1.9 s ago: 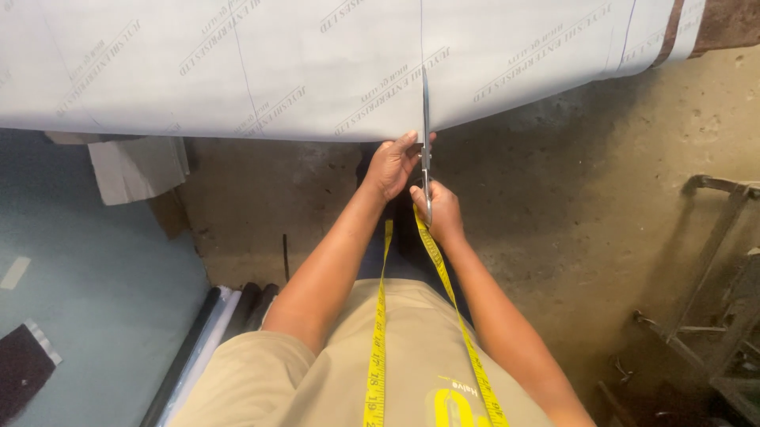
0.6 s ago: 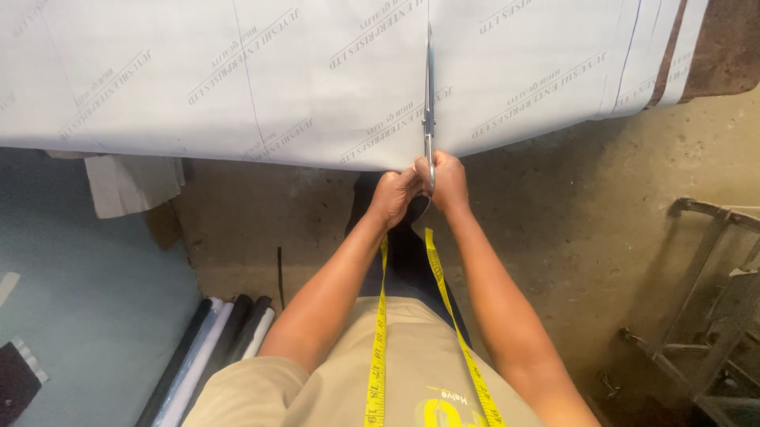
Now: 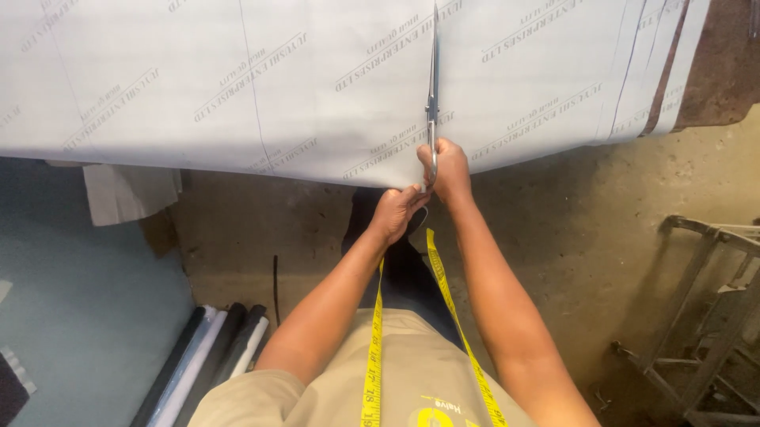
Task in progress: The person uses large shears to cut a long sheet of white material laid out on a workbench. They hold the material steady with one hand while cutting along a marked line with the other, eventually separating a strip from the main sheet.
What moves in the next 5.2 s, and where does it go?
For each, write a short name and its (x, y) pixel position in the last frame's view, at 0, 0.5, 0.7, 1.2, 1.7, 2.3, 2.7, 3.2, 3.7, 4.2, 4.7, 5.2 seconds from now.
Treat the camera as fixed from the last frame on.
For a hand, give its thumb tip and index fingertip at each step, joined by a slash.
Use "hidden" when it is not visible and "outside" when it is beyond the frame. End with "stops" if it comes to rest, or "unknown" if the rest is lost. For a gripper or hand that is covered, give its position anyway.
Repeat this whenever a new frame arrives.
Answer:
large metal shears: (432, 104) (433, 67) (430, 66) (430, 27) outside outside outside outside outside outside outside outside
white printed sheet: (338, 83) (337, 74) (338, 72) (335, 58) (331, 42) (328, 66) stops
left hand: (424, 185)/(427, 181) (422, 184)/(424, 177) (421, 185)/(421, 179) (418, 184)/(420, 179) (416, 178)/(415, 178) outside outside outside stops
right hand: (420, 152)/(423, 164) (421, 117)/(424, 128) (421, 119)/(424, 129) (420, 85)/(421, 94) (418, 48)/(421, 59) (418, 45)/(431, 51) outside/(423, 18) outside/(426, 15) outside outside outside outside

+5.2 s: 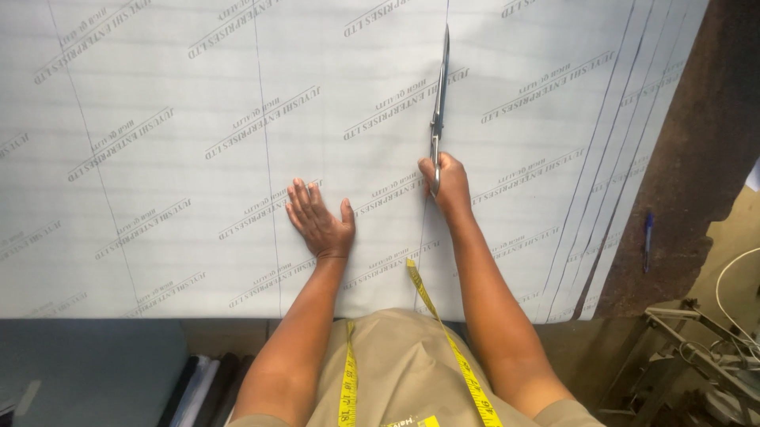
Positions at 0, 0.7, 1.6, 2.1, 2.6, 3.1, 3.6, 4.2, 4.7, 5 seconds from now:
large metal shears: (437, 116) (442, 78) (445, 40) (452, 13) (451, 10) outside outside outside (457, 19) (440, 207)
left hand: (346, 201)/(312, 184) (345, 202)/(312, 184) (346, 204)/(313, 184) outside outside outside outside outside (411, 122)/(405, 81) (341, 316)/(335, 290)
right hand: (419, 164)/(423, 176) (425, 128)/(428, 140) (429, 94)/(432, 104) (434, 72)/(434, 84) (437, 65)/(443, 77) (437, 53)/(441, 65) (441, 22)/(448, 36) (440, 17)/(451, 23) (436, 76)/(440, 88) (436, 254)/(430, 251)

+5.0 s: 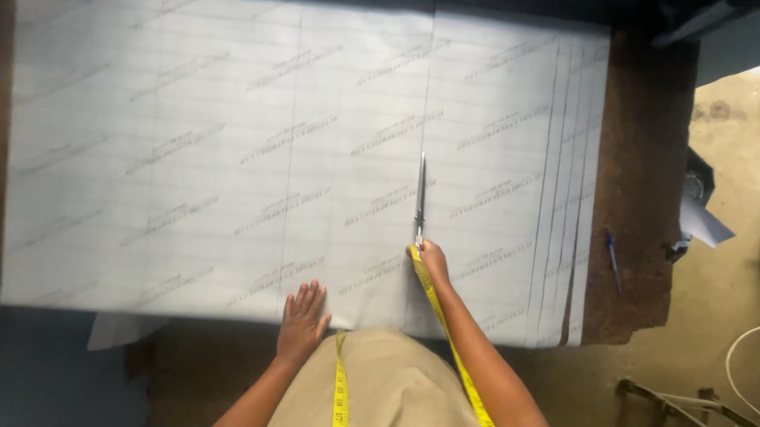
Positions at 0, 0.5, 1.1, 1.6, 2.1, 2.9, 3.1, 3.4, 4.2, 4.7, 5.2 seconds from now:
large metal shears: (420, 211) (421, 310) (281, 420) (283, 420) (273, 408) (264, 414) (265, 401) (267, 383) (268, 360) (272, 335) (273, 312)
white printed sheet: (303, 166) (303, 166) (295, 262) (287, 308) (273, 323) (260, 330) (253, 333) (247, 333) (242, 326) (242, 322) (230, 320)
left hand: (328, 316)/(326, 289) (270, 314)/(268, 312) (276, 339)/(283, 334) (271, 358)/(274, 356) (266, 366)/(265, 364) (263, 368)/(264, 366) (258, 371)/(263, 372) (257, 371)/(266, 369) (263, 365)/(273, 360) (268, 364)/(277, 360) (262, 363)/(272, 358)
right hand: (417, 250)/(413, 254) (412, 349)/(416, 355) outside outside outside outside outside (246, 418)/outside (250, 394)/(253, 406) (257, 372)/(261, 381) (258, 345)/(264, 353)

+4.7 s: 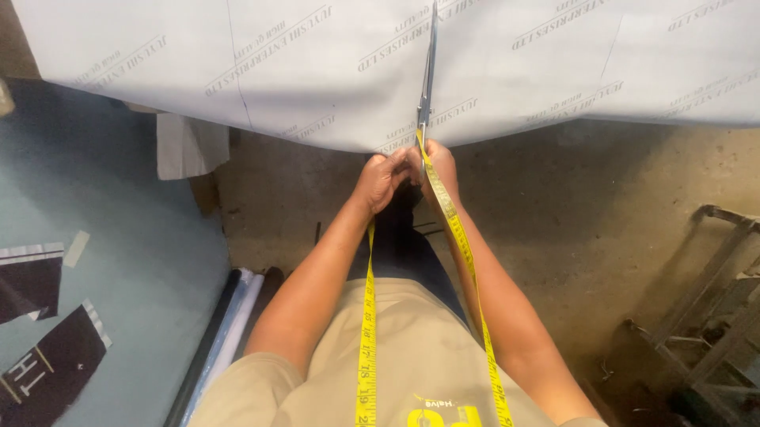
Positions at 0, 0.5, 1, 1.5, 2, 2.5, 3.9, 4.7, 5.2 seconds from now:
large metal shears: (425, 103) (430, 65) (434, 26) outside outside outside outside outside outside
white printed sheet: (404, 66) (402, 52) (406, 35) (409, 15) outside outside stops
left hand: (409, 151)/(414, 149) (409, 145)/(415, 142) (407, 144)/(412, 142) (405, 144)/(410, 145) (401, 148)/(401, 153) (382, 40)/(375, 21) (425, 85)/(430, 39) (424, 82)/(432, 29) (425, 83)/(431, 32)
right hand: (409, 153)/(413, 165) (412, 114)/(417, 128) (415, 80)/(422, 93) (418, 56)/(424, 71) (418, 40)/(422, 55) (405, 31)/(409, 49) outside outside outside

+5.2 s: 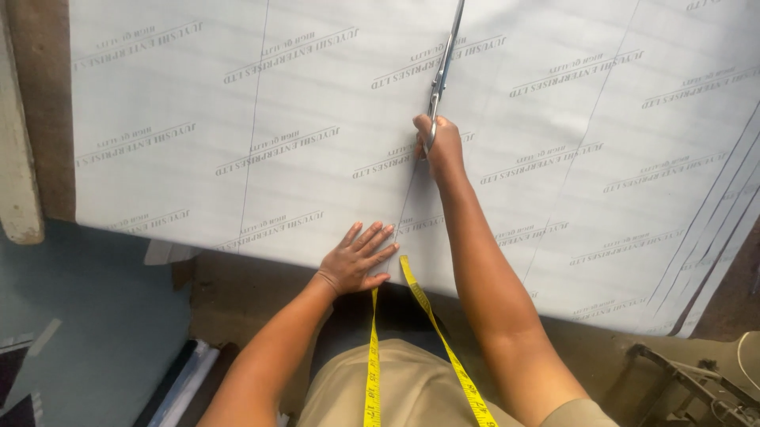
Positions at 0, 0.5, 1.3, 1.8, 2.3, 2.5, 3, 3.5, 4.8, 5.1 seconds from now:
large metal shears: (439, 79) (449, 49) outside outside outside outside outside (442, 47) (271, 349) (252, 338)
white printed sheet: (410, 145) (410, 145) (410, 145) (410, 145) (410, 145) (410, 145) (410, 145) (410, 145) (325, 268) (317, 273)
left hand: (390, 277)/(399, 245) (390, 277)/(399, 245) (390, 276)/(400, 244) (390, 273)/(400, 242) (390, 274)/(400, 242) (390, 274)/(400, 241) (389, 274)/(399, 242) (388, 277)/(392, 249) (239, 276)/(245, 264) (244, 282)/(240, 277)
right hand: (415, 121)/(418, 133) (423, 92)/(424, 104) (437, 42)/(436, 56) outside/(456, 6) outside outside outside (426, 90)/(430, 99) (261, 388)/(263, 382) (238, 374)/(238, 370)

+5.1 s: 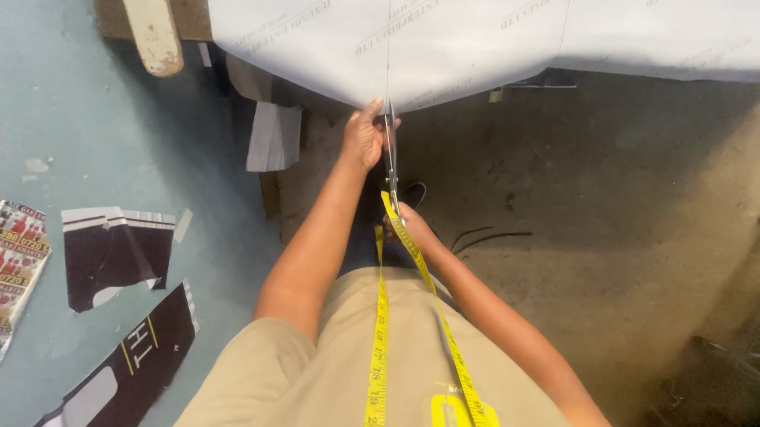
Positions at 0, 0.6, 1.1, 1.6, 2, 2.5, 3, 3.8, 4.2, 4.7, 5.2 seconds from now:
large metal shears: (392, 178) (388, 152) (383, 151) (386, 118) (386, 117) (385, 78) (389, 37) outside outside outside outside
white printed sheet: (481, 40) (473, 49) (467, 52) (462, 48) (461, 50) (457, 39) (458, 26) outside outside outside outside
left hand: (382, 100)/(370, 108) (383, 105)/(374, 115) (381, 103)/(374, 111) (378, 104)/(381, 108) (378, 106)/(380, 107) (378, 105)/(382, 106) (378, 103)/(381, 103) (374, 101)/(379, 98) (372, 105)/(378, 102) (372, 109)/(380, 109) (374, 59)/(366, 83)
right hand: (385, 218)/(382, 216) (372, 194)/(376, 205) (369, 191)/(370, 207) (370, 161)/(377, 171) (374, 157)/(378, 170) (371, 123)/(377, 136) (377, 86)/(382, 100) (372, 32)/(377, 45) outside outside outside

